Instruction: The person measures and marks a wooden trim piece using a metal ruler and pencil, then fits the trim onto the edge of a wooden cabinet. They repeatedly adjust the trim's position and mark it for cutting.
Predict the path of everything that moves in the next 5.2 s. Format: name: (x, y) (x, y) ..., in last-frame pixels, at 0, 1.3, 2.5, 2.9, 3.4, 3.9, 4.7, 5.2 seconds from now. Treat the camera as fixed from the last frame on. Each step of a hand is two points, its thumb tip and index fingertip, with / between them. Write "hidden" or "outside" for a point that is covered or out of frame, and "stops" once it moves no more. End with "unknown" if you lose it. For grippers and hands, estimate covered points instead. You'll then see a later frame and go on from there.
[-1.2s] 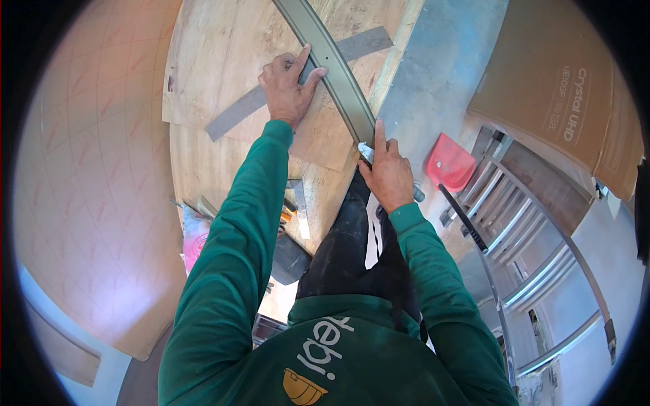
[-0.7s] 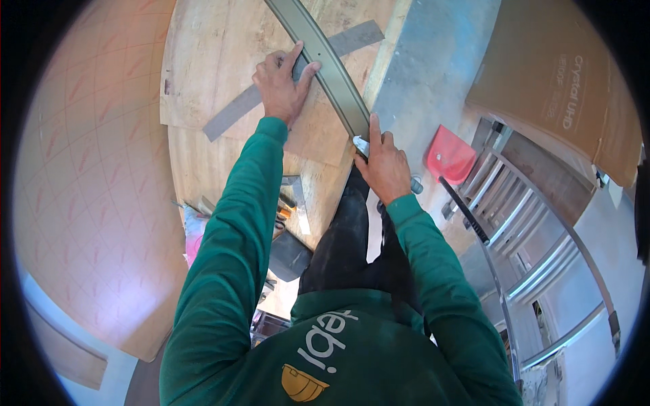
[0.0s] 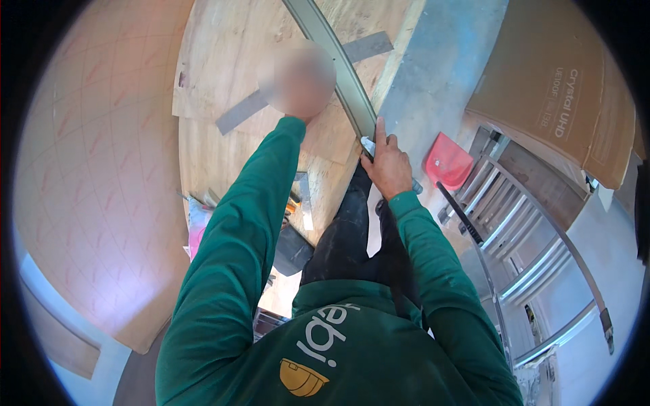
utility knife: (389, 165) (387, 161) (366, 70) (364, 68) (372, 86) (364, 64) (371, 87) (366, 67)
grey laminate trim strip: (260, 98) (287, 83) stops
left hand: (331, 73)/(319, 50) (349, 82)/(317, 48) stops
right hand: (366, 156)/(383, 120) (366, 156)/(386, 120) (364, 77)/(374, 78) (359, 75)/(370, 74) (371, 91)/(382, 89) (363, 76)/(374, 74) (368, 93)/(379, 90) (362, 77)/(373, 74)

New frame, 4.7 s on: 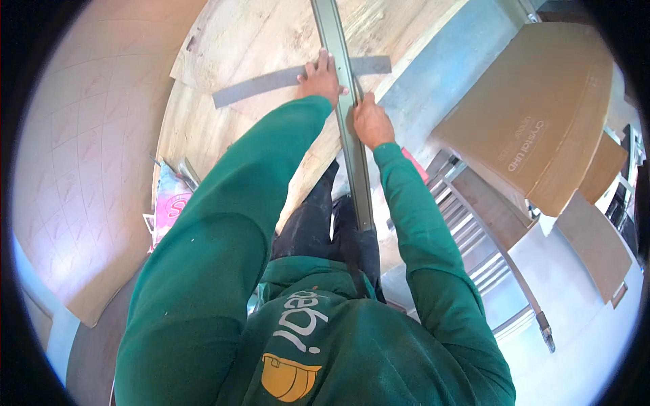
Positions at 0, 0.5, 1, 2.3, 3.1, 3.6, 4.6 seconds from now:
utility knife: (362, 98) (362, 80) (362, 80) (368, 86) (359, 80) (360, 81) (383, 109)
right hand: (358, 103)/(367, 103) (357, 88)/(366, 88) (357, 88)/(366, 89) (361, 92)/(371, 91) (355, 87)/(363, 89) (355, 87)/(363, 89) (376, 101)/(376, 86)

